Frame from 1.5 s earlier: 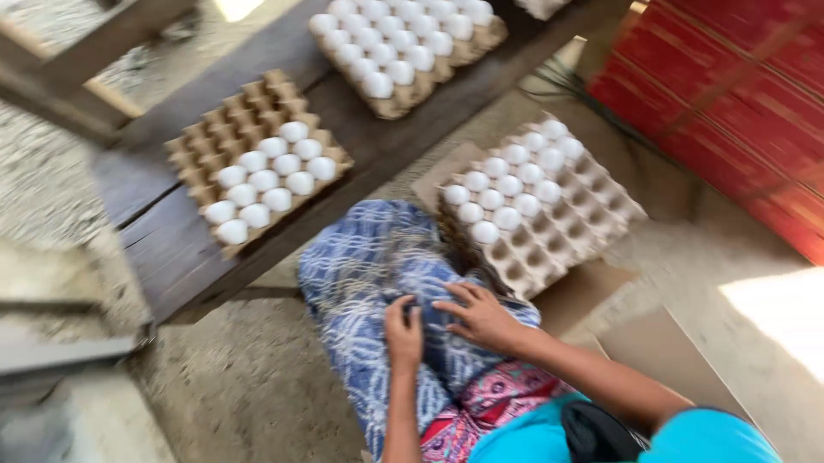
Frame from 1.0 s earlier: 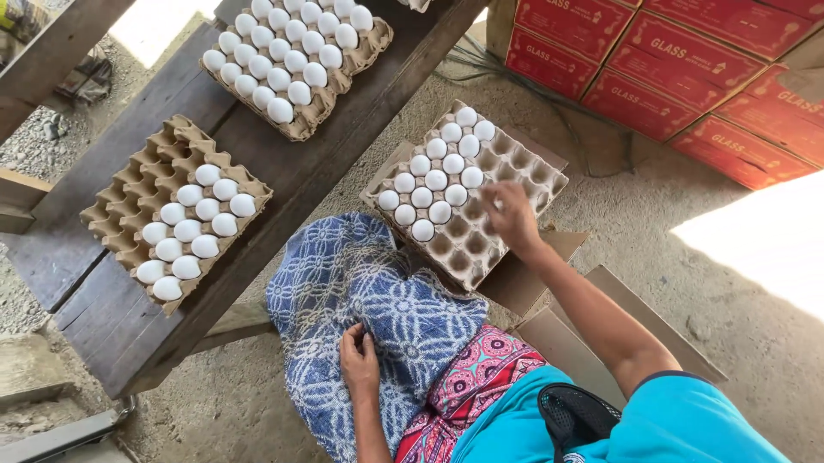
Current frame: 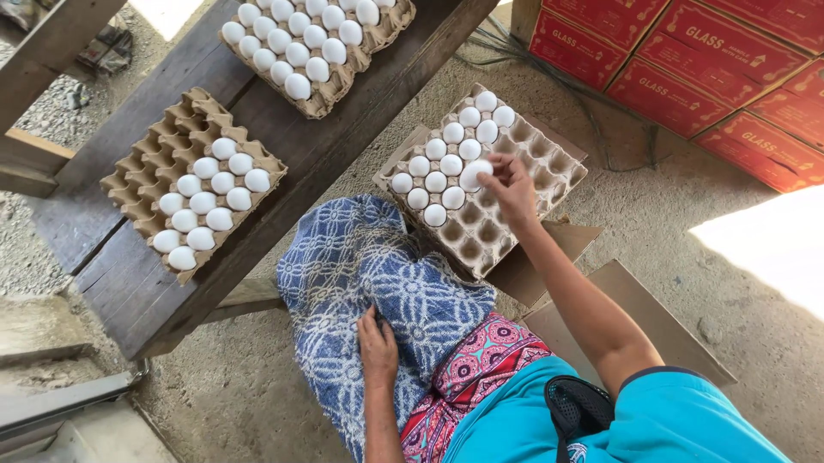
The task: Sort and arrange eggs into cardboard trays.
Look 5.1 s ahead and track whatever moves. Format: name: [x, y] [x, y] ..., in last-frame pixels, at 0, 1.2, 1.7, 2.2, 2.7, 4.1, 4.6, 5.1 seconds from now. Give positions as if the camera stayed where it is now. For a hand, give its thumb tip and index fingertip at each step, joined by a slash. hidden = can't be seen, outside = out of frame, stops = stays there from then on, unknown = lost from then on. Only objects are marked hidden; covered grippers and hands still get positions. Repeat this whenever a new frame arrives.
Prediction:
white egg: [475, 175] [389, 318] [390, 331] [383, 337] [387, 333] [381, 339] [372, 337] [377, 343]
left hand: [383, 320]/[372, 307] [381, 326]/[386, 314] [388, 332]/[395, 322] [367, 334]/[378, 330] [376, 336]/[378, 327] [369, 333]/[378, 327] [358, 336]/[377, 325] [384, 338]/[372, 324]
right hand: [480, 176]/[489, 160] [381, 319]/[376, 319] [388, 316]/[380, 324] [383, 355]/[369, 330] [383, 310]/[380, 316] [383, 353]/[366, 330] [378, 345]/[362, 325] [386, 362]/[356, 336]

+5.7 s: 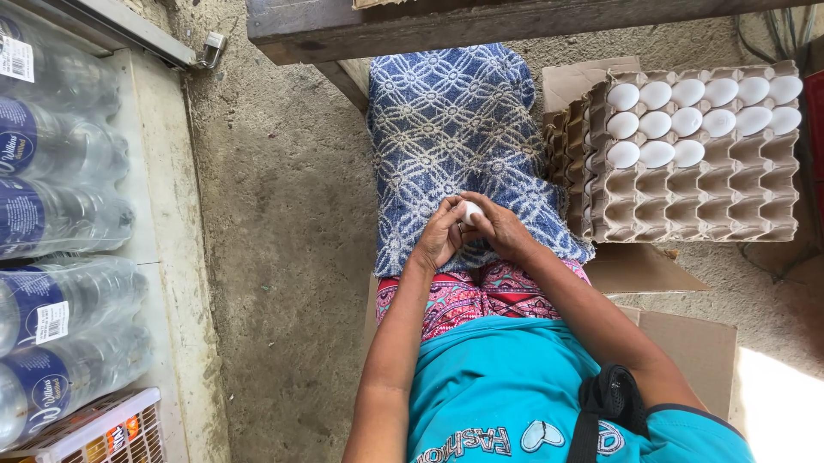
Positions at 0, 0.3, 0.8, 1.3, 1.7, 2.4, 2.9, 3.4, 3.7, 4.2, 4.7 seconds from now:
white egg: [471, 212] [469, 211] [473, 216] [455, 218] [379, 77] outside outside outside stops
left hand: [460, 204]/[467, 200] [457, 201]/[464, 196] [464, 217]/[471, 202] [447, 216]/[455, 202] [370, 84]/[367, 61] outside outside [467, 119]/[469, 109] [479, 203]/[481, 201] [484, 209]/[482, 206] [477, 217]/[477, 209]
right hand: [472, 214]/[464, 193] [473, 212]/[464, 192] [467, 228]/[465, 200] [478, 206]/[467, 190] [439, 204]/[435, 195] [437, 206]/[432, 201] [439, 207]/[433, 202] [442, 209]/[442, 201] [457, 228]/[451, 219] [507, 241]/[507, 222] [604, 223]/[609, 215]

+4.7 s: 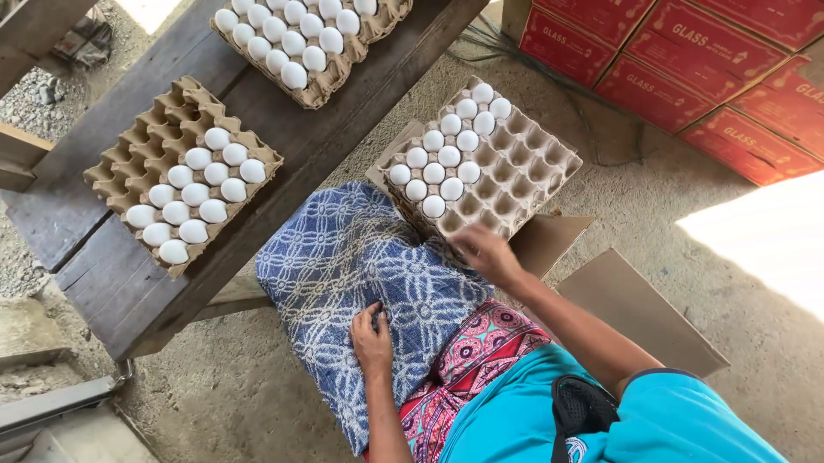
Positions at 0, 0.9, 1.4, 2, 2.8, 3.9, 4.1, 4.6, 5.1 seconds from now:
white egg: [469, 172] [468, 176] [393, 249] [361, 338] [364, 332] [364, 334] [358, 339] [362, 336] [350, 338]
left hand: [382, 313]/[378, 306] [382, 314]/[378, 307] [361, 322]/[359, 307] [363, 322]/[363, 308] [364, 327]/[371, 306] [369, 323]/[369, 313] [364, 321]/[365, 316] [363, 324]/[365, 314] [357, 326]/[364, 308]
right hand: [456, 247]/[453, 240] [468, 181]/[467, 160] [413, 242]/[404, 224] [376, 332]/[355, 318] [374, 294]/[369, 299] [371, 299]/[362, 303] [376, 341]/[347, 322] [370, 334]/[363, 314] [364, 313]/[350, 307]

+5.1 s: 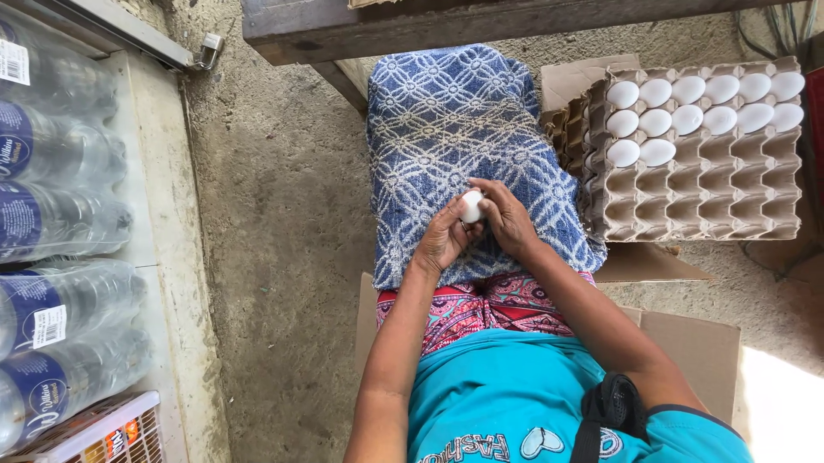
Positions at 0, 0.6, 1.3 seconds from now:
right hand: [483, 198]/[473, 182] [465, 216]/[462, 196] [467, 214]/[466, 197]

